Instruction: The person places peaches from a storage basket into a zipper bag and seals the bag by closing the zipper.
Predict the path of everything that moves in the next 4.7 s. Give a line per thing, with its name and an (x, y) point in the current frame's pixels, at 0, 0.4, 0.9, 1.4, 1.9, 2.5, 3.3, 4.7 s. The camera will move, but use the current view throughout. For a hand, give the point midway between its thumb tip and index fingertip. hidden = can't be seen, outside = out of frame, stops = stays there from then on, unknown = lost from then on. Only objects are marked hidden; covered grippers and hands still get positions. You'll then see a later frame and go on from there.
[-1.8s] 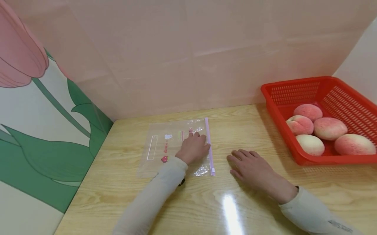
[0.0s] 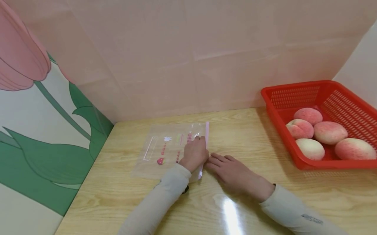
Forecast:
clear zipper bag with pink seal: (174, 151) (175, 151) (176, 151) (182, 146) (183, 145) stops
left hand: (211, 147) (211, 147) (211, 149) (203, 139) (202, 136) (202, 136) (199, 133) (202, 132)
right hand: (215, 169) (217, 164) (218, 170) (217, 170) (218, 168) (221, 166) (222, 165) (249, 154)

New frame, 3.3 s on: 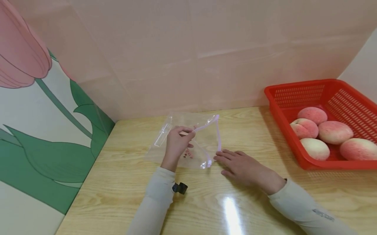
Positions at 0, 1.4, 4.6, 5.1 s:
right hand: (225, 165) (252, 154) unknown

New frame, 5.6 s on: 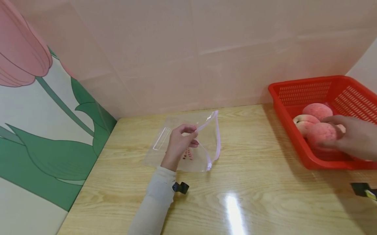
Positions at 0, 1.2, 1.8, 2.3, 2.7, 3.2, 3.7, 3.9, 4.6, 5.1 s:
round pink and cream peach: hidden (307, 120) (268, 127) (246, 135) (236, 140) (223, 139) (221, 141) (218, 144) (216, 147) (220, 147)

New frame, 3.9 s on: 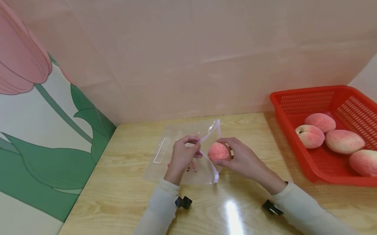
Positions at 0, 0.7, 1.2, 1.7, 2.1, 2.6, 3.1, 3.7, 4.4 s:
round pink and cream peach: (219, 153) (216, 156) (221, 156) (212, 159) (206, 161) stops
right hand: (224, 152) (222, 154) (228, 157) (223, 158) (221, 159) (224, 157) (228, 161) (245, 154) (296, 130)

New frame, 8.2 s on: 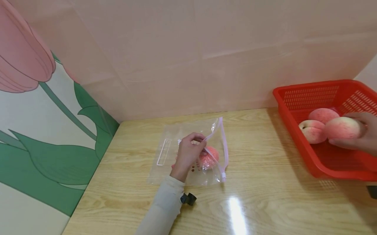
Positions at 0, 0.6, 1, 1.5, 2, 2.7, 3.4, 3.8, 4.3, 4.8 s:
oval pink and cream peach: hidden (335, 127) (331, 127) (329, 125) (326, 125) (317, 125) (310, 126) (304, 126) (292, 131) (278, 137)

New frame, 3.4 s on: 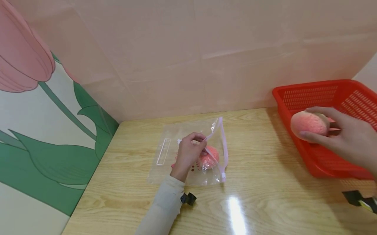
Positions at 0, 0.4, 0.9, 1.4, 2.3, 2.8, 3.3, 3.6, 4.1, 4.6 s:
oval pink and cream peach: (309, 125) (303, 126) (291, 131) (277, 136) (246, 147) (236, 154) (231, 156) (228, 157) (223, 158) (223, 155)
right hand: (311, 122) (310, 123) (299, 128) (283, 134) (252, 143) (241, 149) (236, 150) (233, 151) (229, 150) (234, 156)

